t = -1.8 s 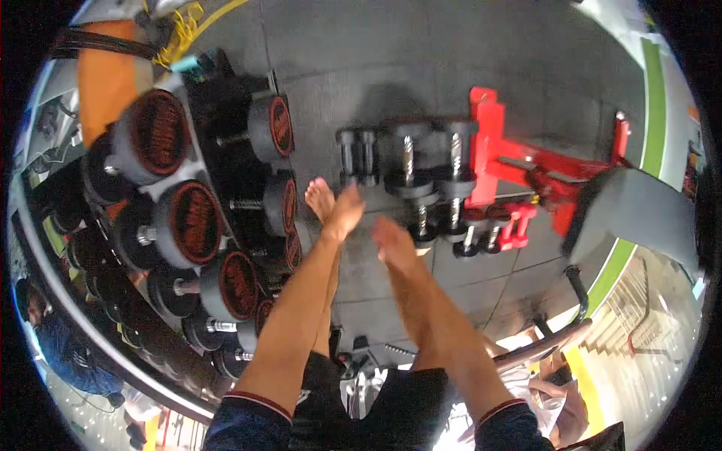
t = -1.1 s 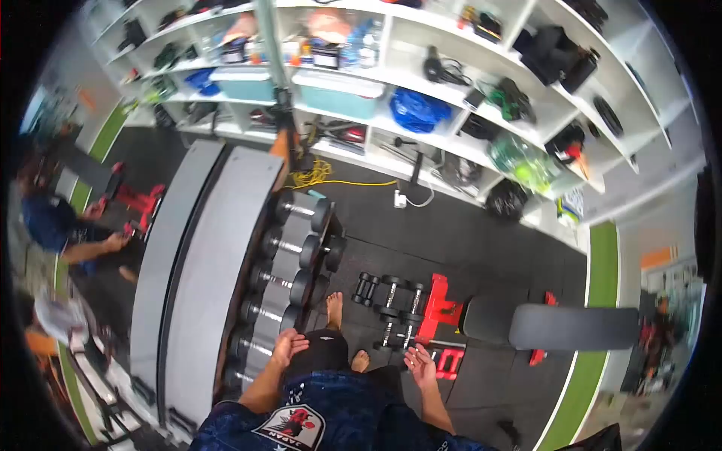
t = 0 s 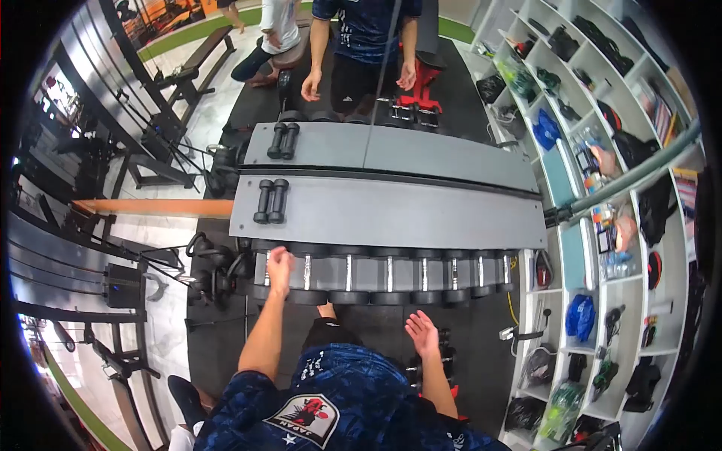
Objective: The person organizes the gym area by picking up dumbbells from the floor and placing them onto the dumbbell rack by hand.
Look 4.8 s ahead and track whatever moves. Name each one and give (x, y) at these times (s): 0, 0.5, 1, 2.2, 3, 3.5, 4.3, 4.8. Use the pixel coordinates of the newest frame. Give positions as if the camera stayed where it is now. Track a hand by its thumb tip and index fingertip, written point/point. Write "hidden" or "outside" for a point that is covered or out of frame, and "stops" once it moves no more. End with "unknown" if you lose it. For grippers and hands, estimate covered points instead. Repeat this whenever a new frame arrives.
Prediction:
small black dumbbell: (263, 201) (266, 201) (266, 200) (332, 285) (426, 374) (423, 360) (404, 342) (403, 342)
small black dumbbell: (279, 201) (279, 201) (280, 201) (412, 404) (420, 391) (408, 365) (405, 350) (403, 351)
left hand: (286, 252)/(284, 248) (271, 200)/(261, 195) (270, 199)/(262, 195) (342, 290)/(337, 281) (432, 380)/(427, 371) (424, 366)/(428, 353) (403, 344)/(404, 340) (422, 348)/(424, 346)
right hand: (423, 319)/(419, 311) (314, 230)/(312, 229) (269, 200)/(288, 195) (421, 392)/(414, 398) (434, 388)/(423, 389) (413, 364)/(415, 367) (402, 353)/(410, 355) (443, 373)/(443, 371)

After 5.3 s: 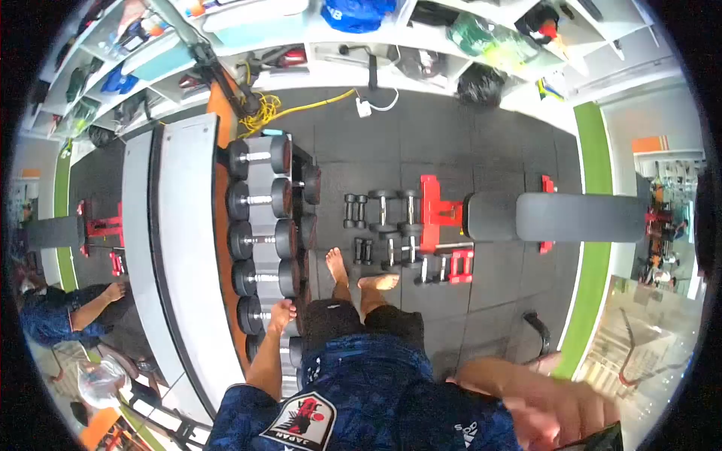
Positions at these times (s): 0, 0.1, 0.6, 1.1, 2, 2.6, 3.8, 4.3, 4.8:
large black dumbbell with chrome handle: (382, 211) (382, 211) (382, 211) (382, 211) (382, 211) (381, 212) (334, 238) (201, 199) (175, 183)
left hand: (289, 311)/(289, 304) (285, 308)/(287, 303) (304, 295)/(309, 287) (362, 305)/(352, 301) (384, 224)/(381, 228) (391, 206)/(387, 208) (342, 224)/(336, 233) (194, 186)/(194, 200) (168, 168)/(168, 179)

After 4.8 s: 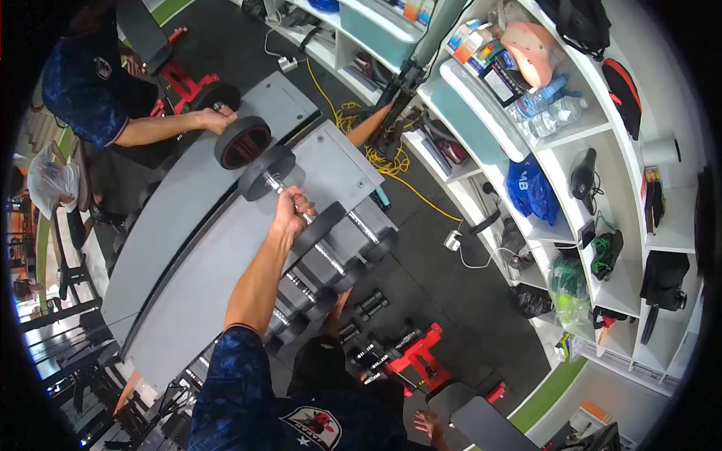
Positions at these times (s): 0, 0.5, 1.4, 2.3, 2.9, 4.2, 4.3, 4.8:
large black dumbbell with chrome handle: (291, 201) (295, 194) (300, 191) stops
large black dumbbell with chrome handle: (406, 339) (406, 339) (406, 339) (406, 339) (406, 339) (401, 348) (397, 354) (343, 354)
left hand: (301, 188)/(291, 200) (305, 181)/(293, 190) (298, 185)/(295, 188) (352, 292)/(358, 279) (396, 377)/(402, 370) (388, 351)/(386, 348) (384, 358)/(382, 352) (349, 347)/(355, 345)
right hand: (421, 412)/(418, 412) (418, 361)/(415, 356) (331, 268)/(333, 225) (412, 391)/(421, 386) (402, 388)/(405, 386) (399, 343)/(398, 349) (394, 349)/(393, 355) (344, 354)/(341, 346)

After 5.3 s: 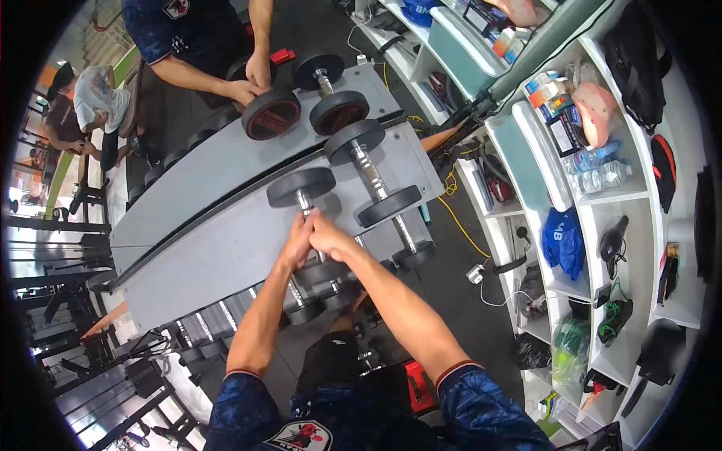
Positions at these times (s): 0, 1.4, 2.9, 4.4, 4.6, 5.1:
large black dumbbell with chrome handle: (310, 225) (311, 199) stops
medium black dumbbell with chrome handle: (363, 358) (363, 358) (363, 358) (357, 352) (355, 360) (339, 406)
medium black dumbbell with chrome handle: (372, 372) (372, 372) (372, 372) (366, 368) (365, 375) (362, 427)
left hand: (315, 209)/(318, 213) (315, 184)/(317, 195) (359, 380)/(358, 373) (363, 355)/(360, 355) (360, 363)/(356, 363) (347, 410)/(342, 410)
right hand: (311, 235)/(305, 226) (438, 400)/(440, 391) (341, 434)/(342, 431) (369, 361)/(367, 363) (367, 369)/(365, 372) (359, 420)/(356, 422)

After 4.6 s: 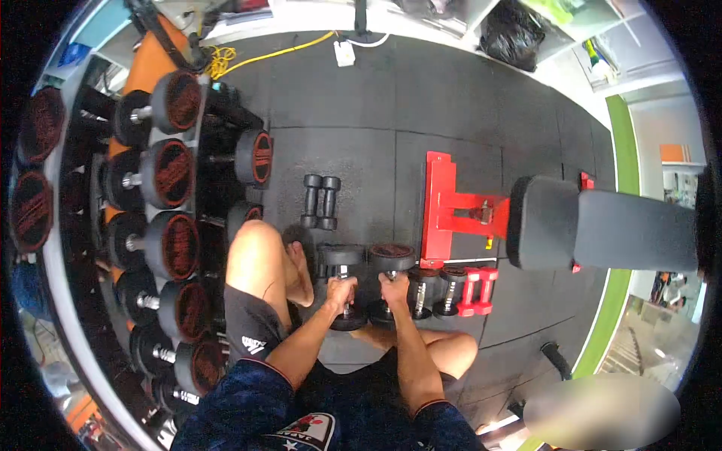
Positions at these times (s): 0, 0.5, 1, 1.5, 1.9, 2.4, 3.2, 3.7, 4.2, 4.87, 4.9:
medium black dumbbell with chrome handle: (343, 286) (212, 445) hidden hidden hidden outside (57, 358) (53, 329) stops
medium black dumbbell with chrome handle: (390, 284) (380, 422) (151, 435) (45, 333) (40, 284) (61, 261) (67, 262) (69, 264) (71, 265) (41, 275) (34, 280)
left hand: (357, 280)/(351, 287) (245, 439)/(234, 447) unknown
right hand: (381, 275)/(384, 280) (336, 435)/(342, 443) (108, 444)/(106, 427) unknown

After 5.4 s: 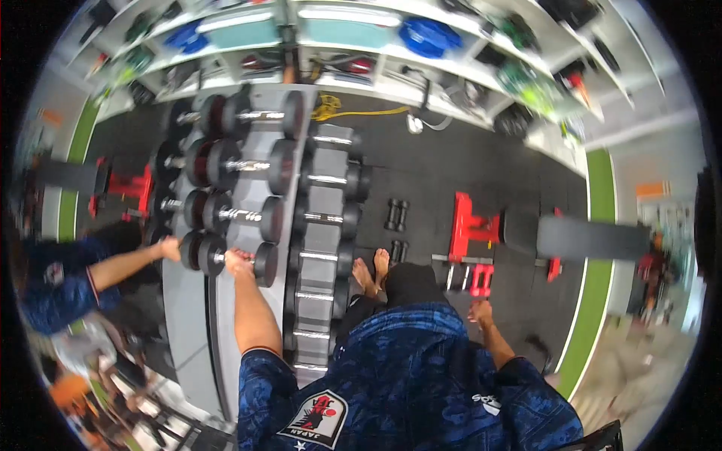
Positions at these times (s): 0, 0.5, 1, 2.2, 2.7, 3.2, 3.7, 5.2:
red hex dumbbell: (476, 280) (476, 280) (476, 280) (476, 280) (476, 280) (476, 280) (475, 279) (495, 273)
red hex dumbbell: (487, 281) (487, 281) (487, 281) (487, 281) (487, 281) (487, 281) (484, 280) (510, 294)
left hand: (235, 247)/(235, 252) (215, 244)/(215, 247) (259, 309)/(247, 306) (507, 291)/(502, 295) (513, 290)/(508, 293) (486, 282)/(478, 282) (480, 276)/(479, 276) (502, 281)/(501, 275)
right hand: (472, 305)/(468, 304) (456, 348)/(454, 349) (467, 366)/(466, 364) (509, 342)/(509, 339) (523, 321)/(522, 320) (490, 284)/(494, 282) (482, 276)/(485, 275) (507, 290)/(507, 290)

